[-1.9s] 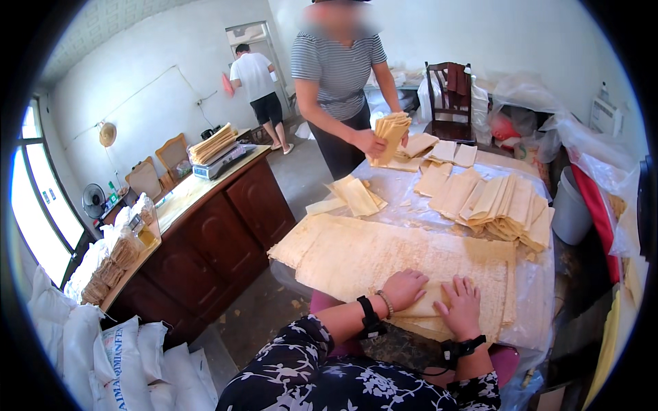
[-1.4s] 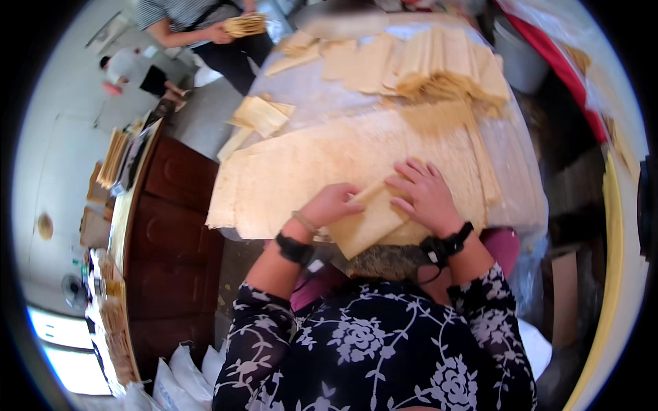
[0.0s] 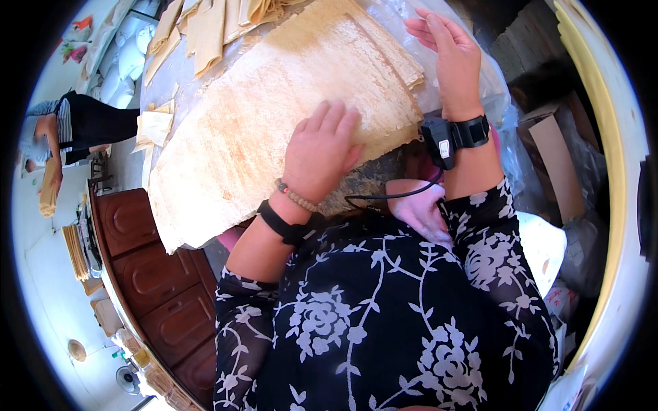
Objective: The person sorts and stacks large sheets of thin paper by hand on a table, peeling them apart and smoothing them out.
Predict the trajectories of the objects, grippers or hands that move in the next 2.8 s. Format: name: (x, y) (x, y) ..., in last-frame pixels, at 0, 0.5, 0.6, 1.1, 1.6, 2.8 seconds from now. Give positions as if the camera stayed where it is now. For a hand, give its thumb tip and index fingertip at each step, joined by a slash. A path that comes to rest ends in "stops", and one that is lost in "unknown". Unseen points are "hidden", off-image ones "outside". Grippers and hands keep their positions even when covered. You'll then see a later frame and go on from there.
thin tan sheet: (283, 113) (272, 104) (269, 102) (258, 94) (250, 113) (224, 136)
left hand: (357, 141)/(355, 106) (336, 117)/(335, 105) (322, 109)/(323, 99) (306, 94)/(307, 95) (299, 104)/(305, 90) (286, 148)/(256, 129)
right hand: (433, 18)/(418, 12) (336, 143)/(347, 144) (342, 130)/(352, 129) (328, 110)/(331, 101) (316, 48)/(313, 23) (205, 62)/(223, 36)

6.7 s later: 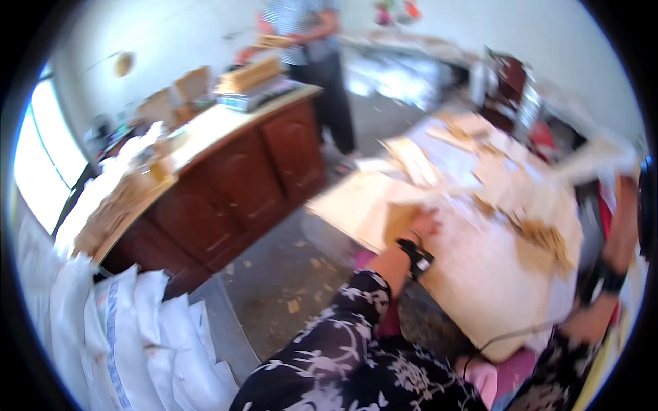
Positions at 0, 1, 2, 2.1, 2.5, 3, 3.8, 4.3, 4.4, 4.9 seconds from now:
thin tan sheet: (504, 231) (469, 271) (477, 266) (475, 264) (482, 260) (475, 268) (487, 265) (486, 274) (485, 275) (479, 263)
left hand: (435, 203)/(444, 208) (416, 303)/(418, 304) (487, 310)/(485, 328) (486, 324)/(476, 347) (442, 254)/(460, 267) (396, 232)/(397, 228) (516, 308)/(522, 295) (456, 270)/(465, 247) (454, 265)/(465, 243) (464, 312)/(472, 300)
right hand: (584, 221)/(574, 217) (548, 324)/(539, 321) (560, 328)/(560, 322) (562, 322)/(562, 315) (553, 336)/(554, 323) (550, 345)/(552, 341) (522, 333)/(522, 327) (515, 331)/(506, 329) (510, 332)/(500, 331) (474, 331)/(462, 328)

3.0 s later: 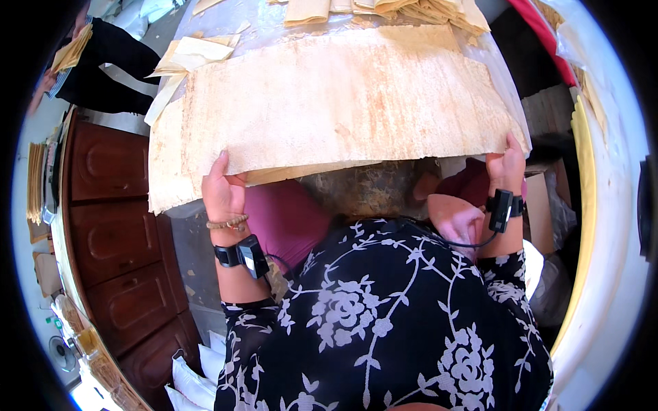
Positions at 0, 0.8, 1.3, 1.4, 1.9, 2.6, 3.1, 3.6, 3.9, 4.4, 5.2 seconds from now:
thin tan sheet: (344, 103) (347, 91) (353, 100) (354, 102) (335, 102) (318, 114) (311, 111) (309, 112) (309, 110) (287, 117) outside
left hand: (222, 152)/(222, 142) (438, 117)/(434, 96) (323, 123)/(310, 90) (316, 118)/(307, 85) (374, 167)/(372, 147) (283, 142)/(269, 131) (287, 169)/(289, 137) (251, 144)/(250, 151) (250, 137)/(242, 151) (252, 123)/(242, 104) (436, 138)/(439, 120)
right hand: (506, 127)/(504, 118) (465, 132)/(458, 123) (454, 136)/(440, 137) (450, 142)/(435, 144) (405, 185)/(387, 189) (354, 154)/(337, 134) (367, 119)/(353, 102) (356, 75)/(370, 82) (347, 68)/(359, 68) (309, 125)/(297, 98) (472, 163)/(461, 158)

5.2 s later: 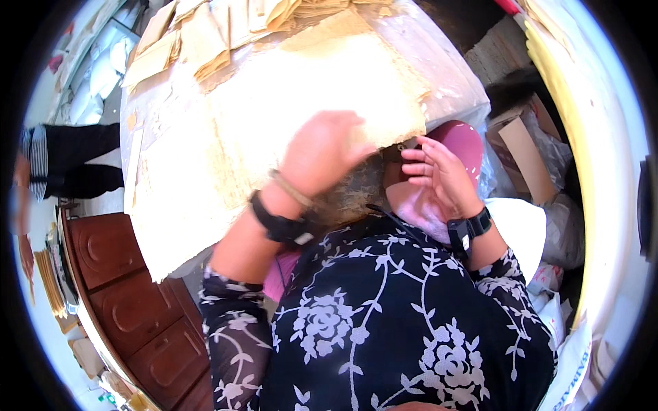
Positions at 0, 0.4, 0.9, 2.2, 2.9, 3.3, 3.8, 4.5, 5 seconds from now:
thin tan sheet: (283, 118) (284, 128) (285, 125) (280, 127) (273, 126) (264, 125) (265, 113) (231, 128) (199, 160)
left hand: (367, 136)/(365, 116) (377, 133)/(373, 123) (368, 123)/(365, 121) (341, 103)/(337, 106) (349, 120)/(357, 109) (322, 127)/(333, 114) (277, 139)/(280, 121) (191, 180)/(198, 179) (180, 214)/(187, 217)
right hand: (424, 143)/(414, 139) (423, 123)/(409, 114) (424, 125)/(410, 120) (398, 111)/(390, 118) (386, 79)/(385, 80) (371, 56)/(374, 58) (359, 49)/(359, 53) (289, 118)/(285, 94) (242, 141)/(266, 100)

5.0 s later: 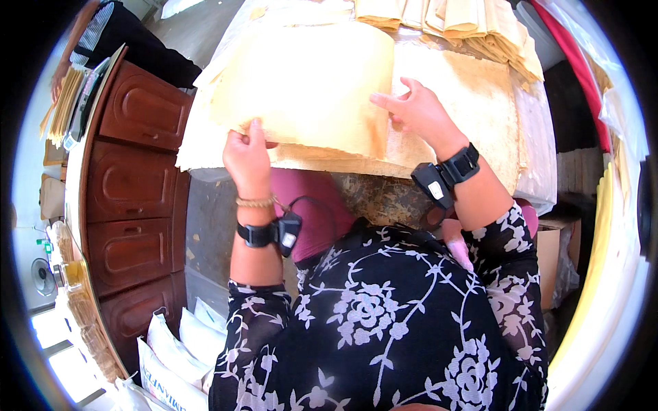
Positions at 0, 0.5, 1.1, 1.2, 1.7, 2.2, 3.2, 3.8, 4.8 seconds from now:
thin tan sheet: (308, 87) (312, 99) (314, 96) (314, 96) (304, 90) (282, 90) (236, 109) (225, 71) (389, 126)
left hand: (260, 121)/(262, 129) (318, 135)/(280, 101) (373, 151)/(355, 109) (368, 143)/(354, 108) (290, 102)/(294, 96) (198, 98)/(205, 88) (116, 157)/(123, 146) (292, 80)/(305, 52) (387, 217)/(394, 219)
right hand: (372, 100)/(402, 83) (367, 104)/(381, 103) (382, 84)/(372, 94) (386, 88)/(374, 97) (377, 112)/(373, 102) (347, 120)/(355, 84) (308, 106)/(318, 74) (382, 64)/(357, 75) (408, 178)/(396, 161)

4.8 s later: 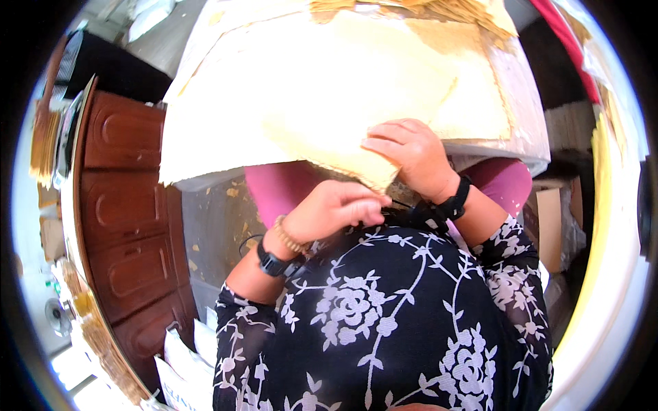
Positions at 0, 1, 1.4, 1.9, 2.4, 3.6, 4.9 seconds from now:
thin tan sheet: (355, 103) (404, 89) (408, 82) (394, 92) (374, 94) outside hidden
thin tan sheet: (231, 108) (231, 108) (231, 108) (231, 108) (231, 108) (391, 86) (317, 91)
left hand: (368, 196)/(377, 198) (359, 98)/(363, 76) (350, 107)/(358, 96) (340, 81)/(326, 92) (345, 76)/(335, 61) (382, 146)/(387, 116) (220, 155)/(214, 136)
right hand: (386, 154)/(370, 138) (443, 104)/(459, 85) (457, 118)/(453, 103) (448, 80)/(456, 89) (398, 109)/(398, 81) (505, 112)/(511, 117) (494, 85)/(484, 73)

